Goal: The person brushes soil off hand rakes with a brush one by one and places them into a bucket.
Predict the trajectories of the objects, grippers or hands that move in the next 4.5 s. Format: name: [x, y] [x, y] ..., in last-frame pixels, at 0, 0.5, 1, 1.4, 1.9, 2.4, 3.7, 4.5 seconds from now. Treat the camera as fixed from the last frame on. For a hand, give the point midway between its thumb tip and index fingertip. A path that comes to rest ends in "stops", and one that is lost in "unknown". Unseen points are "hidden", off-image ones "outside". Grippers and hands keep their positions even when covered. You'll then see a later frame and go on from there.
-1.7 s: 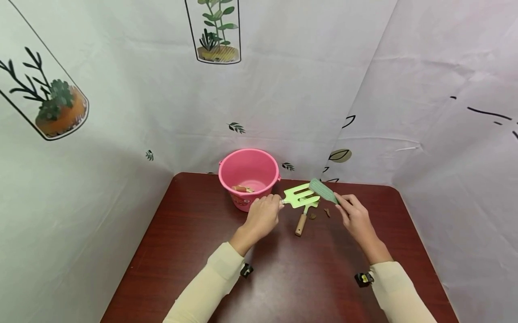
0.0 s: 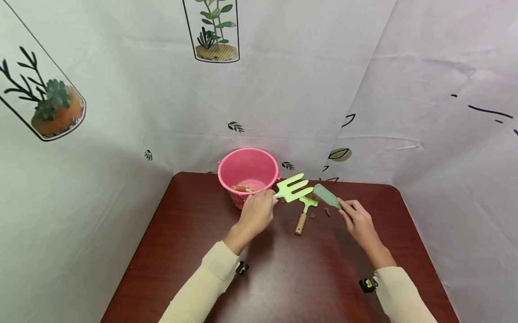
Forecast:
lime green three-pronged hand fork with wooden handle: [282, 192] [255, 174] [244, 171] [245, 173] [247, 179] [247, 185] [247, 187] hidden
mint green brush: [333, 201] [339, 205] [341, 208] [341, 210] [339, 212] [340, 214] [343, 213] [345, 209]
left hand: [270, 200] [243, 185] [233, 182] [236, 183] [240, 182] [239, 184] [237, 180] [250, 175]
right hand: [338, 207] [345, 212] [346, 215] [346, 217] [344, 219] [346, 221] [349, 220] [351, 216]

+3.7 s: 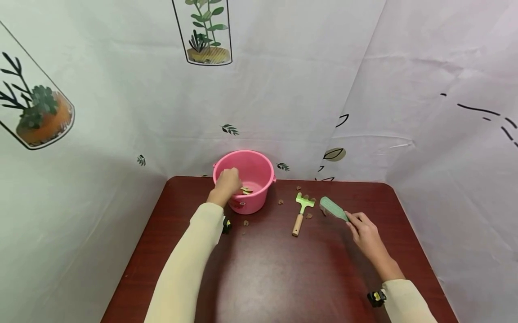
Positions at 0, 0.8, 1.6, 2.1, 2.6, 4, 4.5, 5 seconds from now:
left hand: [233, 183] [245, 177] [274, 200] [284, 216] [292, 224] [301, 224] [295, 221] [283, 219]

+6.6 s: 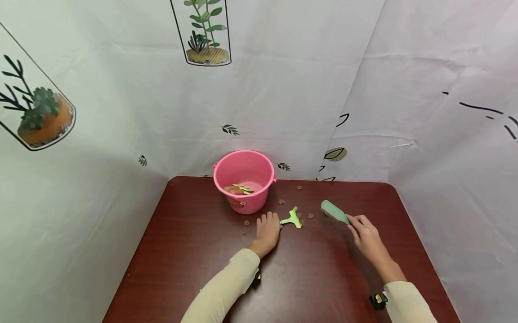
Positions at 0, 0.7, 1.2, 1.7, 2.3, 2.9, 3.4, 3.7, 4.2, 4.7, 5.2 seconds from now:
small lime green hand rake with wooden handle: [284, 222] [282, 213] [280, 205] [279, 197] [279, 189] stops
mint green brush: [341, 215] [338, 214] [335, 207] [326, 196] [314, 187] [309, 188] [312, 190] [314, 190] [314, 190] [316, 191] [320, 191]
left hand: [275, 226] [269, 218] [267, 211] [267, 201] [268, 193] [268, 192] [267, 192] [268, 193] [266, 192] stops
right hand: [347, 223] [343, 221] [341, 214] [333, 202] [319, 193] [314, 194] [318, 195] [319, 195] [321, 195] [323, 196] [327, 195]

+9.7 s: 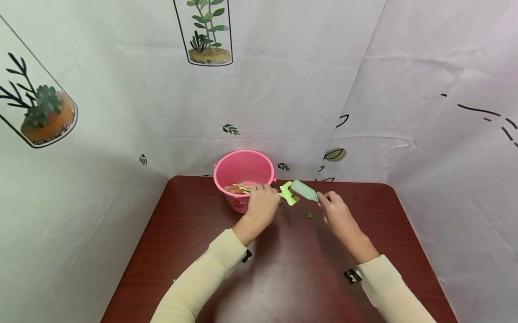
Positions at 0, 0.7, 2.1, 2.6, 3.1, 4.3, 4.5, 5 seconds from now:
mint green brush: [311, 195] [307, 195] [313, 192] [319, 189] [308, 194] [312, 194] [312, 194] [325, 195]
right hand: [317, 200] [312, 201] [319, 199] [326, 195] [314, 199] [319, 200] [319, 201] [333, 202]

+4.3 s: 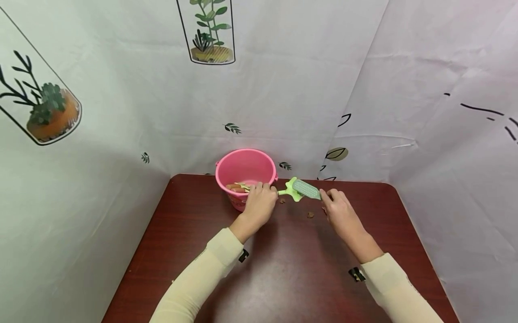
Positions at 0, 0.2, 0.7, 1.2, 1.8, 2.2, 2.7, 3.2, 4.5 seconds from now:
mint green brush: [314, 193] [314, 193] [327, 194] [311, 196] [309, 198] [318, 196] [313, 194] [303, 196] [319, 193]
right hand: [320, 200] [320, 200] [335, 201] [318, 201] [319, 202] [324, 202] [319, 199] [311, 201] [326, 200]

